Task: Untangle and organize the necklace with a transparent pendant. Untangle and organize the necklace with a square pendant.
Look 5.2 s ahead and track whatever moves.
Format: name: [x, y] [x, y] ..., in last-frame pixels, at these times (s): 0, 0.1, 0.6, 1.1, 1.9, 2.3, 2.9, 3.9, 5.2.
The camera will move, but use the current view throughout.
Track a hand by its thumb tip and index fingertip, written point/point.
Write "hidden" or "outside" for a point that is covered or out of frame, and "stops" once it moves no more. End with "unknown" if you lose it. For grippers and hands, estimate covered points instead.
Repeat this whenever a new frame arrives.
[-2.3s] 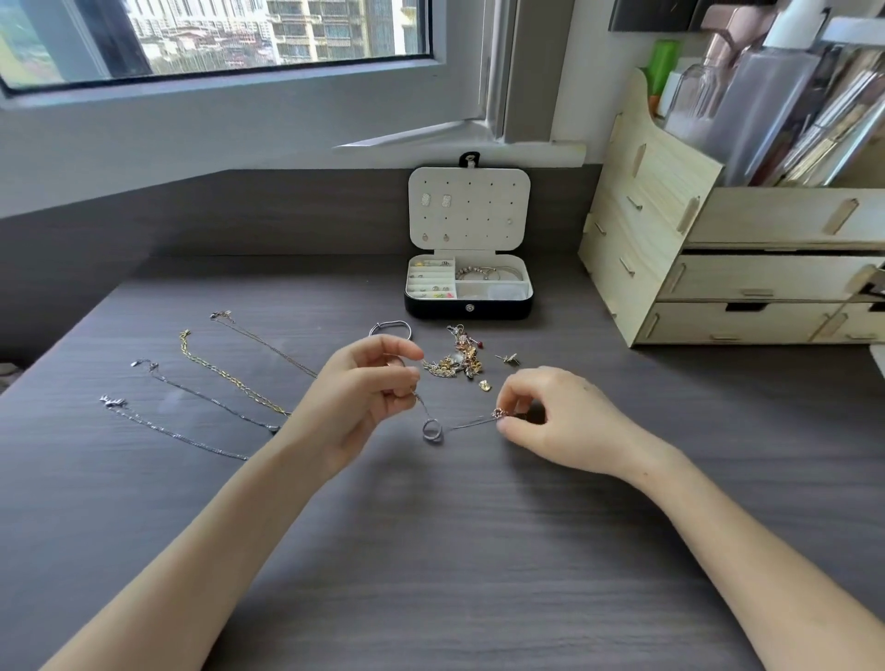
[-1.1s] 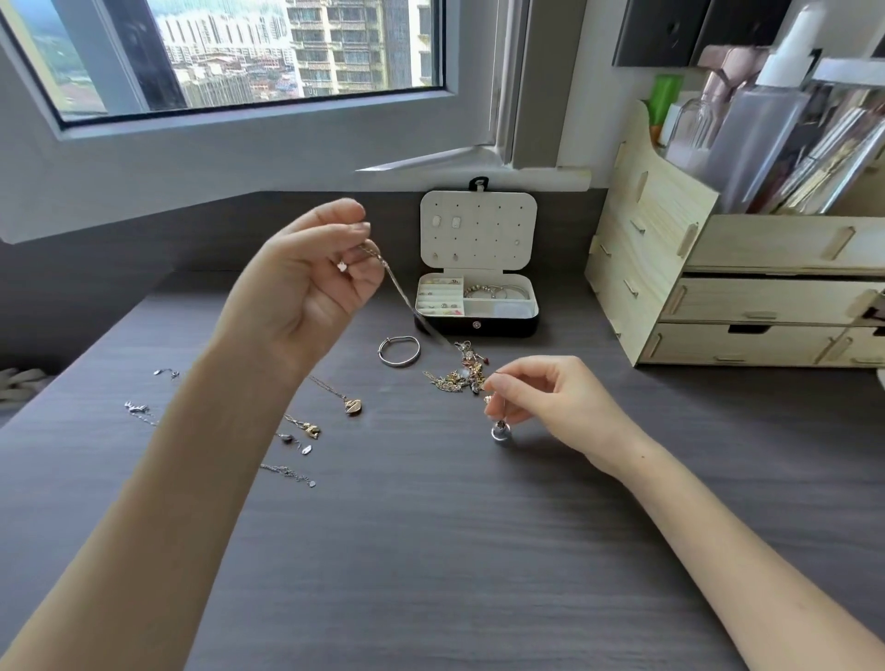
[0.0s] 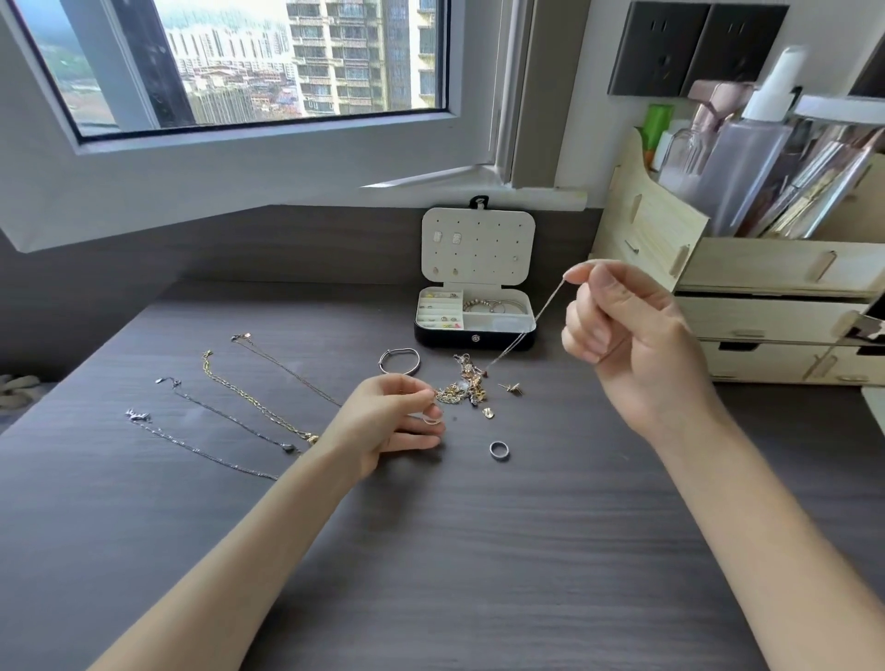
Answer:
thin silver necklace with round pendant: [532, 324] [545, 329] [482, 417] [477, 416] [329, 353] [338, 369] [316, 358] stops
thin silver ring: [431, 419] [425, 419] [376, 351] stops
tangled necklaces with clear and butterfly pendants: [460, 392] [460, 392] [460, 392] [460, 392] [460, 392] [460, 392] [460, 392] [453, 411] [471, 455]
left hand: [435, 392]/[435, 395] [431, 390]/[432, 396] [364, 338]/[370, 345] [361, 338]/[373, 343] [281, 333]/[264, 355] [303, 324]/[290, 326] [400, 356]/[398, 361] [432, 436]/[449, 440] [464, 431]/[460, 434]
right hand: [593, 270]/[566, 280] [582, 275]/[559, 286] [490, 350]/[480, 367] [467, 341]/[459, 362] [370, 359]/[360, 371] [372, 379]/[359, 382] [464, 376]/[473, 376] [471, 454]/[483, 442] [477, 411]/[475, 405]

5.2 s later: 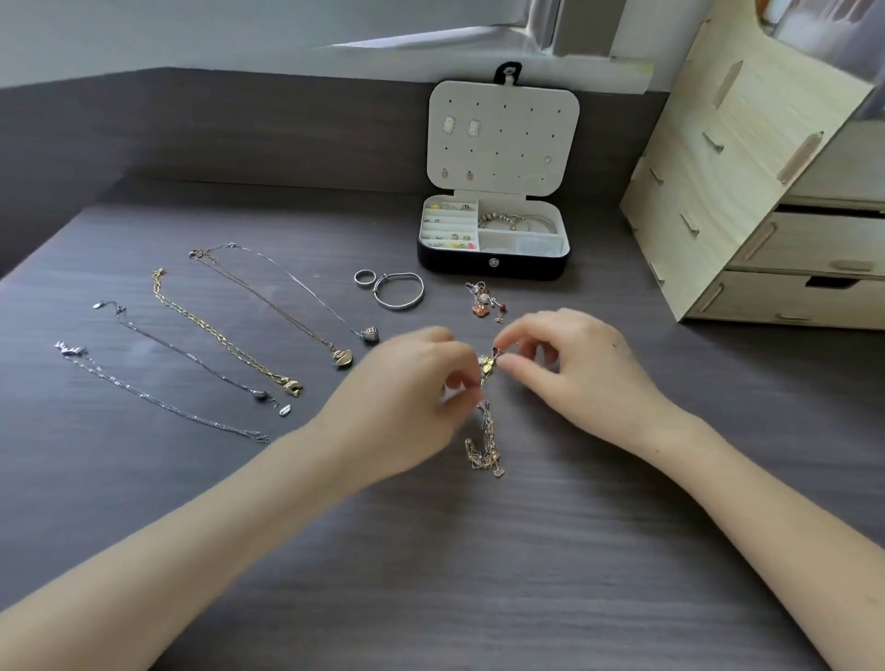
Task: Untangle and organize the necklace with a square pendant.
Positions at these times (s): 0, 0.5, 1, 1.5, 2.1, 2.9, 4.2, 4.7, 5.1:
tangled necklaces with clear and butterfly pendants: [485, 408] [471, 425] [470, 425] [487, 434] [495, 432] [493, 433] [471, 428] [461, 433] [459, 456]
left hand: [479, 382]/[475, 385] [478, 455]/[461, 430] [468, 464]/[456, 435] [479, 457]/[468, 434] [472, 441]/[470, 430] [461, 452]/[464, 444] [415, 385]/[410, 392] [386, 393]/[380, 410] [391, 402]/[340, 434]
right hand: [496, 356]/[492, 349] [456, 363]/[461, 349] [479, 392]/[495, 378] [508, 412]/[520, 413] [515, 432]/[523, 417] [513, 403]/[506, 395] [491, 438]/[510, 442] [501, 458]/[519, 453] [509, 475]/[539, 462]

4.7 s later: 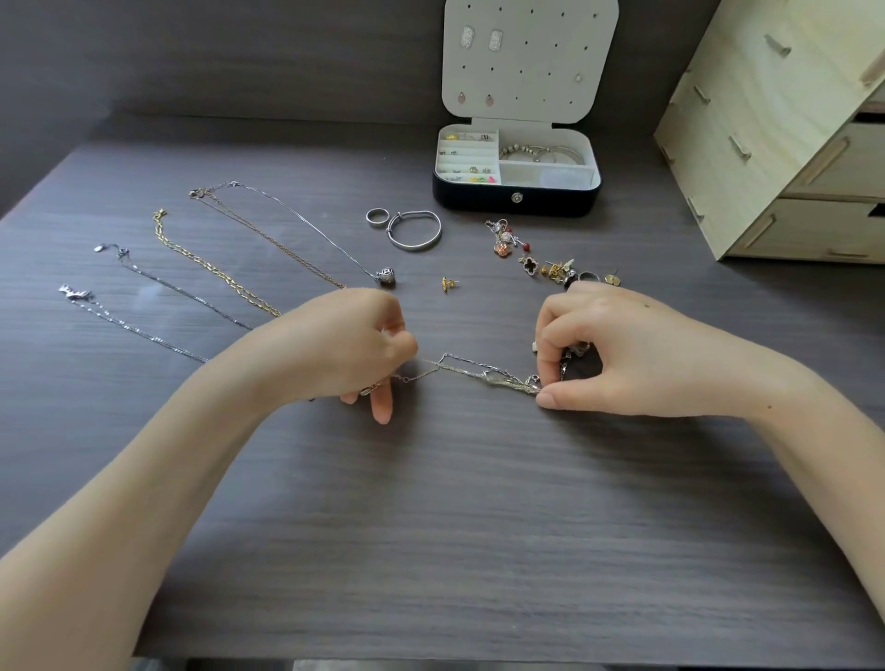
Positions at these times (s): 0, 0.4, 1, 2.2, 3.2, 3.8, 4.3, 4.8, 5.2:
tangled necklaces with clear and butterfly pendants: [487, 375] [487, 397] [497, 401] [509, 391] [494, 400] [492, 403] [505, 397] stops
left hand: [405, 337]/[400, 354] [411, 345]/[360, 378] [467, 369]/[497, 383] [449, 367]/[525, 356] [452, 376]/[523, 381] [454, 383]/[531, 386] [453, 405]/[518, 430] [497, 392]/[468, 412] [497, 382]/[483, 390]
right hand: [528, 401]/[547, 397] [537, 418]/[569, 405] [482, 393]/[476, 388] [485, 375]/[507, 363] [486, 382]/[499, 386] [502, 397]/[517, 400] [524, 355]/[537, 358] [496, 375]/[505, 373] [493, 389]/[503, 386]

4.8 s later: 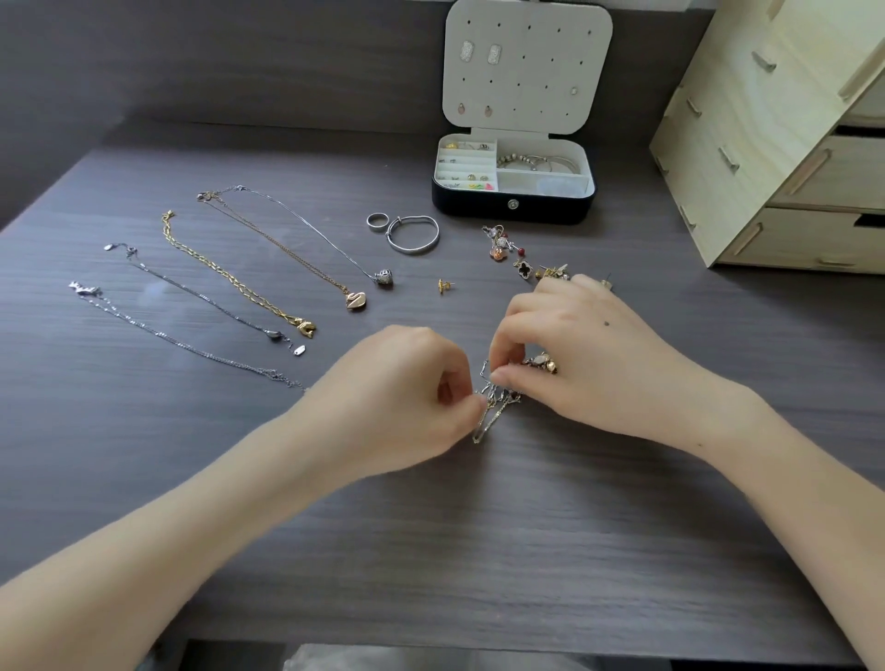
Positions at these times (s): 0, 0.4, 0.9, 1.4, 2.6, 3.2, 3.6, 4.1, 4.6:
tangled necklaces with clear and butterfly pendants: [496, 398] [498, 397] [503, 389] [496, 387] [501, 369] [505, 366] [511, 359] [499, 358] [501, 351]
left hand: [488, 389]/[460, 408] [489, 380]/[476, 389] [492, 378]/[472, 390] [472, 335]/[454, 342] [437, 329]/[441, 345] [460, 366]/[471, 356] [452, 344]/[455, 356] [453, 347]/[427, 330] [446, 289]/[424, 342]
right hand: [488, 373]/[497, 372] [485, 387]/[494, 384] [485, 354]/[492, 360] [492, 362]/[506, 367] [506, 344]/[518, 352] [505, 340]/[492, 337] [513, 339]/[492, 338] [500, 344]/[487, 345] [501, 323]/[505, 332]

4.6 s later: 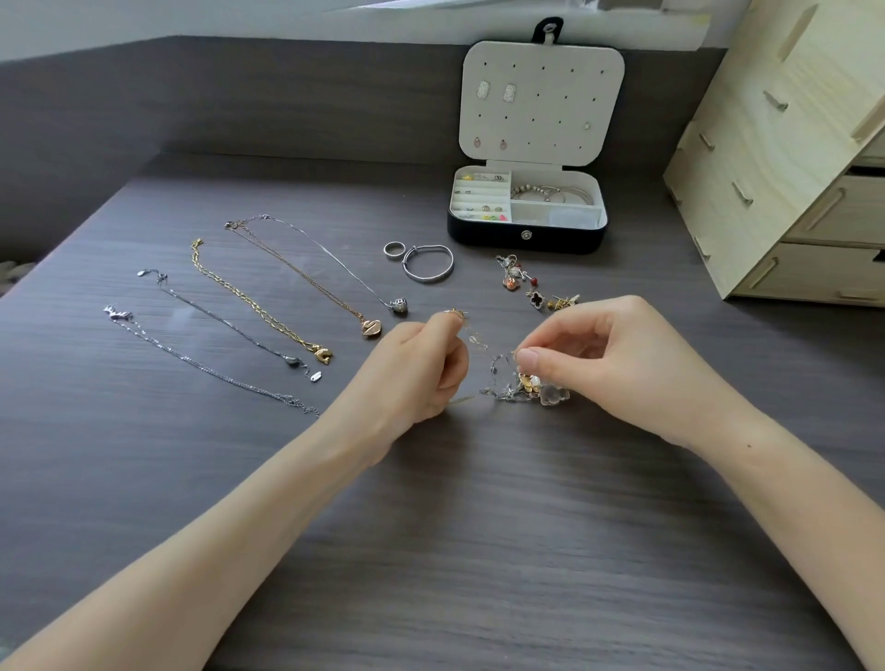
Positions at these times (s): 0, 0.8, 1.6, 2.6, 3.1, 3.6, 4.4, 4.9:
tangled necklaces with clear and butterfly pendants: [512, 383] [492, 414] [507, 410] [524, 389] [543, 401] [538, 426] [540, 418] [532, 419]
left hand: [458, 320]/[436, 374] [436, 326]/[449, 385] [550, 534]/[514, 510] [457, 255]/[462, 288] [505, 391]/[499, 389] [496, 404]/[514, 405] [489, 413]/[509, 376] [481, 416]/[500, 368]
right hand: [512, 355]/[516, 364] [513, 458]/[497, 445] [517, 396]/[529, 389] [567, 417]/[572, 416] [582, 431]/[586, 426] [540, 406]/[536, 394] [572, 417]/[568, 411] [544, 438]/[553, 451]

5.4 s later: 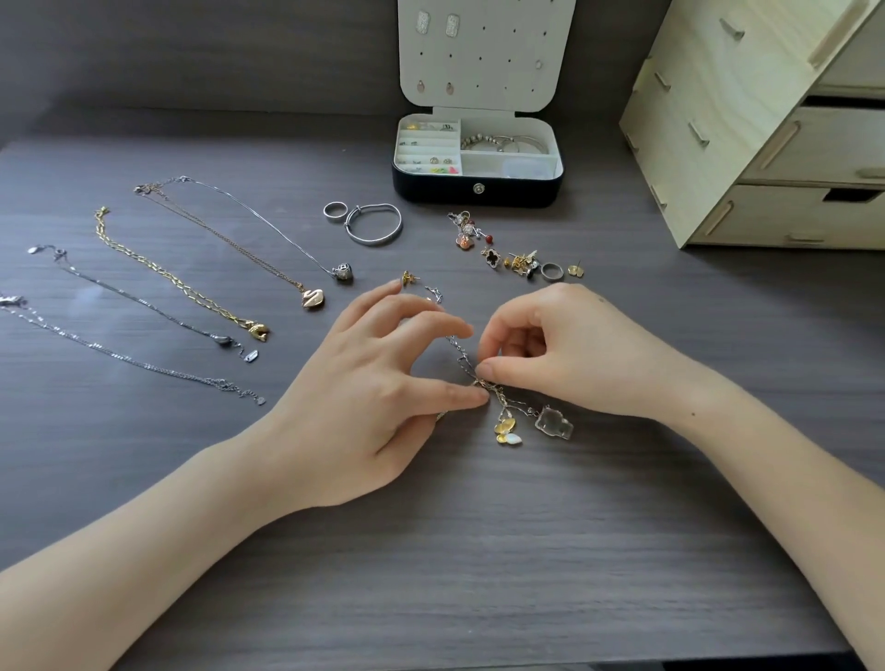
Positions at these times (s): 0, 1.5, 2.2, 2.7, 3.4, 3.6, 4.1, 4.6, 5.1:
tangled necklaces with clear and butterfly pendants: [494, 392] [508, 380] [504, 371] [507, 376] [486, 418] [481, 417] [465, 405] [491, 415] [480, 406]
left hand: [428, 394]/[483, 392] [435, 377]/[488, 373] [420, 383]/[474, 400] [478, 337]/[458, 336] [427, 428]/[415, 434] [441, 458]/[431, 451] [411, 411]/[400, 422] [468, 383]/[465, 388] [444, 398]/[457, 394]
right hand: [472, 368]/[481, 371] [496, 359]/[502, 363] [503, 343]/[519, 354] [509, 344]/[516, 357] [482, 360]/[496, 364] [453, 378]/[474, 379] [441, 354]/[451, 359] [469, 385]/[475, 394] [487, 389]/[479, 396]

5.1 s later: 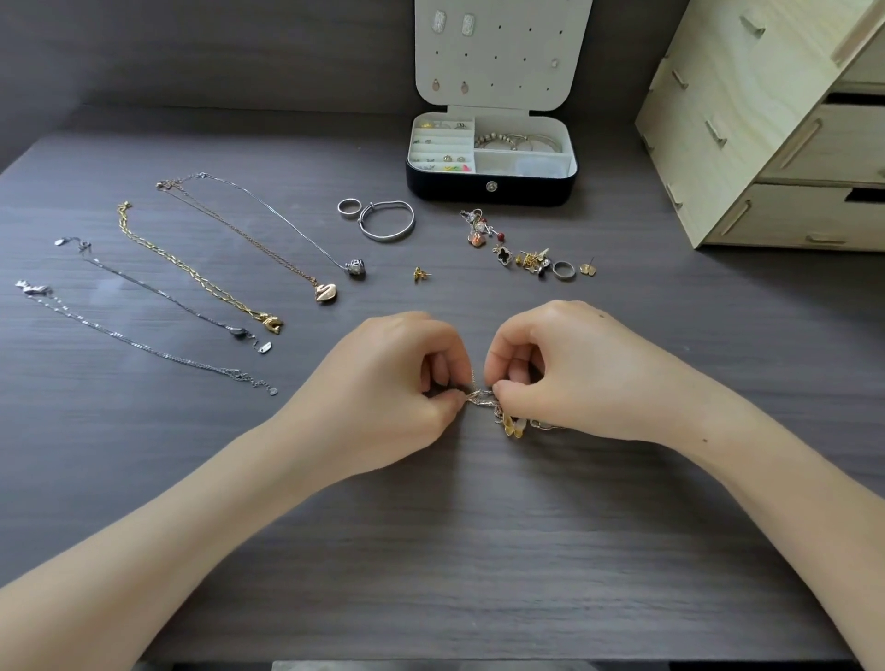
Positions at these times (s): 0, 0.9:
left hand: [453, 393]/[466, 389] [409, 394]/[470, 399]
right hand: [496, 384]/[488, 391] [481, 371]/[494, 382]

